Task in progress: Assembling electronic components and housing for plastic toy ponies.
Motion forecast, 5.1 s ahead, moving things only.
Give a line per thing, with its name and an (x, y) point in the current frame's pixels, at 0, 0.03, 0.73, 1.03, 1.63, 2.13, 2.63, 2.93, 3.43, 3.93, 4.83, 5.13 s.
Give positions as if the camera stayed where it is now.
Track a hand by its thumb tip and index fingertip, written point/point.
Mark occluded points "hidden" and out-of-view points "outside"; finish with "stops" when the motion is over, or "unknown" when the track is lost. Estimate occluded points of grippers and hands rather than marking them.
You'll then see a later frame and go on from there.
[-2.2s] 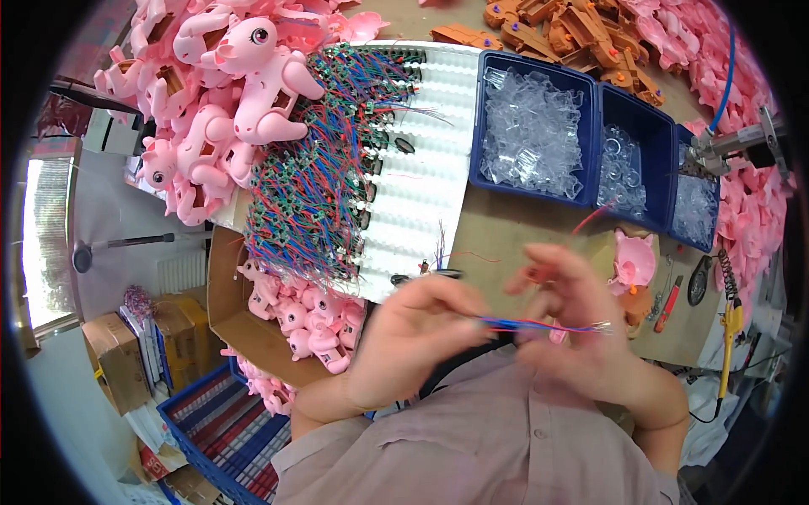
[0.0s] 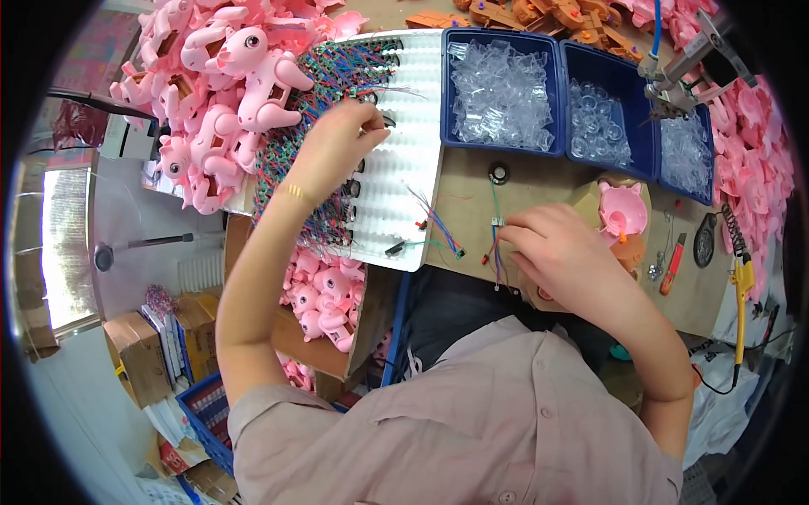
multicolored wire harness with small circuit board and speaker: (497, 223) (497, 223) (497, 223) (497, 223) (497, 223) (499, 246) (542, 197) (551, 235) (541, 248) (559, 242) (574, 243) (574, 244)
left hand: (386, 134)/(374, 134) (383, 125)/(370, 124) (600, 240)/(597, 193) (599, 256)/(596, 207) outside (487, 497)/(506, 488) (418, 258)/(420, 223) (556, 252)/(573, 223) (545, 241)/(541, 225) (551, 226)/(553, 223) (557, 224)/(562, 221) (552, 220)/(561, 215)
right hand: (522, 260)/(510, 237) (525, 260)/(514, 235) (627, 276)/(616, 273) (621, 302)/(619, 303) (662, 256)/(665, 250) (502, 221)/(511, 212) (540, 196)/(534, 210) (552, 226)/(537, 241) (602, 219)/(575, 241) (567, 221)/(568, 221) (592, 206)/(584, 207) (600, 207)/(592, 205)

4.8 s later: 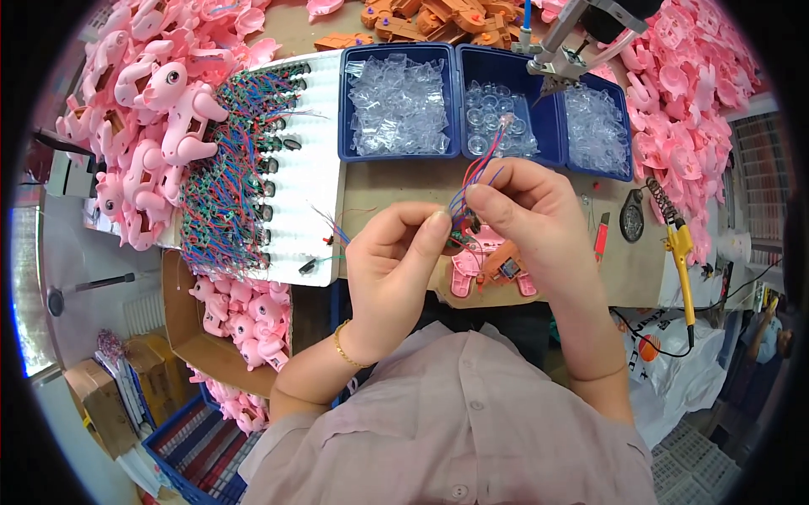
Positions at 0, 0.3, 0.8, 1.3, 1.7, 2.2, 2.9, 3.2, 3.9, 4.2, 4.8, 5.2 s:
multicolored wire harness with small circuit board and speaker: (459, 235) (459, 236) (444, 242) (442, 245) (443, 240) (444, 261) (453, 239) (444, 251) (468, 256) (499, 234) (485, 273) (482, 259)
yellow soldering iron: (679, 241) (679, 241) (679, 241) (679, 241) (679, 241) (679, 241) (679, 241) (679, 241) (679, 241) (679, 241) (656, 292) (654, 259)
left hand: (440, 219)/(449, 216) (432, 216)/(445, 210) (422, 214)/(430, 213) (421, 232)/(428, 216) (409, 221)/(413, 209) (418, 231)/(429, 230) (424, 222)/(415, 215) (418, 222)/(425, 219) (432, 240)/(429, 240) (472, 240)/(472, 226) (463, 294)/(470, 293) (474, 294)/(483, 289)
right hand: (470, 195)/(466, 199) (480, 195)/(475, 195) (477, 203)/(474, 196) (457, 202)/(452, 178) (486, 249)/(474, 223) (466, 258)/(464, 250) (519, 215)/(511, 208) (508, 233)/(507, 222) (571, 204)/(564, 193) (667, 289)/(677, 279) (667, 319)/(683, 288) (671, 292)/(677, 254)

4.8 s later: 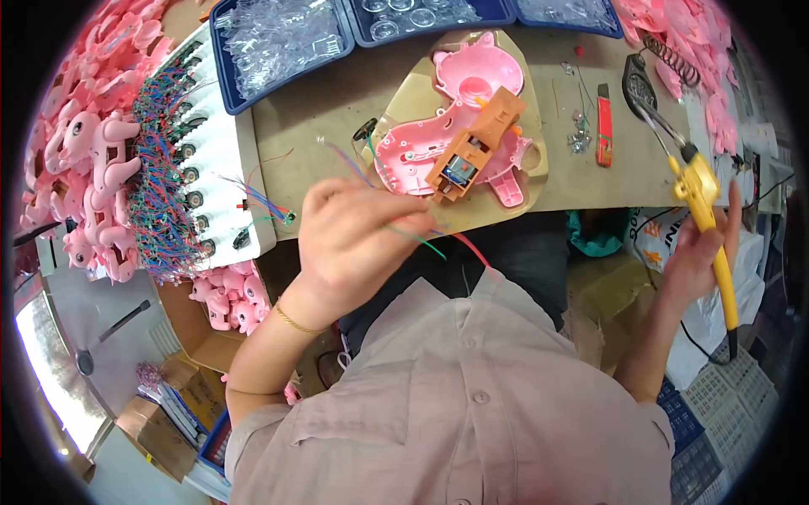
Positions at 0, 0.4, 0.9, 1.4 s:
multicolored wire harness with small circuit board and speaker: (379, 189) (378, 161) (363, 151) (361, 161)
yellow soldering iron: (696, 184) (686, 132) (688, 157) (600, 303)
left hand: (411, 224)/(416, 222) (432, 220)/(440, 212) (409, 181)/(405, 171) (441, 193)/(431, 190)
right hand: (717, 225)/(727, 181) (721, 183)/(712, 130) (716, 188)/(712, 152) (583, 360)/(636, 307)

